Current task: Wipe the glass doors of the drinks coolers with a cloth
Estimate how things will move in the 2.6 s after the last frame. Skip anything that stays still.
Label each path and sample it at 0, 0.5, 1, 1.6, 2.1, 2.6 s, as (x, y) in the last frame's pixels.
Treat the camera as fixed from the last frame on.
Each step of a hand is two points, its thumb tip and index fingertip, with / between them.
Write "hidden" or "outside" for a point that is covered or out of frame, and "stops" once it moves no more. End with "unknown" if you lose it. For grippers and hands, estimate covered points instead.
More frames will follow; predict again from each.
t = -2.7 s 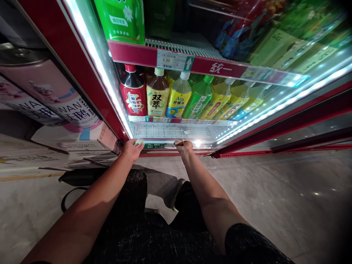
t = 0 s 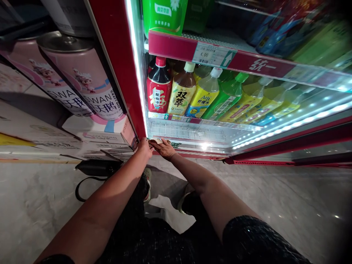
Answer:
beige cleaning cloth: (156, 142) (157, 142) (168, 142) (178, 146) (186, 147) (193, 147)
right hand: (157, 148)/(148, 146) (159, 149)/(152, 148) (172, 148)/(168, 146) (181, 150)/(173, 148) (190, 151)/(184, 149) (197, 151)/(190, 148)

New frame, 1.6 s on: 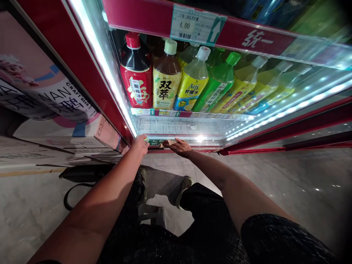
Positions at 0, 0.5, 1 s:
beige cleaning cloth: (169, 143) (179, 143) (186, 143)
right hand: (173, 147)/(165, 145) (183, 147)/(176, 146) (190, 146)/(182, 144)

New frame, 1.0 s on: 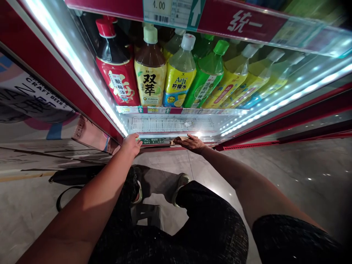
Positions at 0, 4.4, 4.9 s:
beige cleaning cloth: (180, 140) (148, 143) (148, 146)
right hand: (184, 144)/(176, 142) (147, 133)/(146, 134) (147, 145)/(147, 142)

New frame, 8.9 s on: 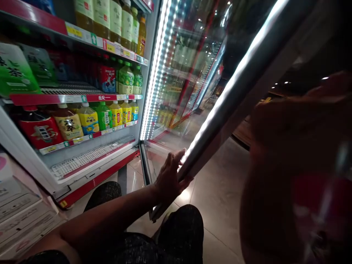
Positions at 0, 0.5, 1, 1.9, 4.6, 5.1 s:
beige cleaning cloth: hidden (188, 177) (175, 164) (163, 170) hidden (184, 176)
glass cooler door with LED strip: (190, 84) (191, 100) (191, 112) (189, 125) (193, 140) (193, 139)
left hand: (191, 177)/(185, 149) (191, 196)/(191, 176) (175, 165)/(173, 163) (163, 171)/(161, 170) unknown

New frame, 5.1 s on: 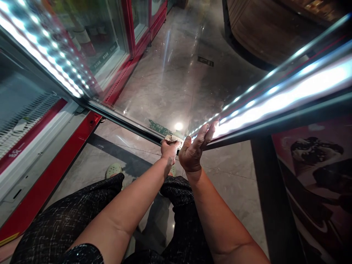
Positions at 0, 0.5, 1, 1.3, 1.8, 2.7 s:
beige cleaning cloth: (172, 139) (165, 133) (155, 132) (156, 130) (150, 131) (143, 127)
glass cooler door with LED strip: (177, 62) (176, 58) (170, 59) (169, 58) (171, 59) (168, 56)
left hand: (180, 141)/(173, 138) (169, 136)/(164, 133) (159, 134)/(152, 130) (162, 134)/(154, 131) (152, 135)/(148, 131) (145, 129)/(140, 125)
right hand: (190, 138)/(207, 125) (188, 137)/(202, 125) (185, 137)/(194, 123) (184, 136)/(195, 122) (180, 135)/(194, 122) (179, 135)/(193, 121)

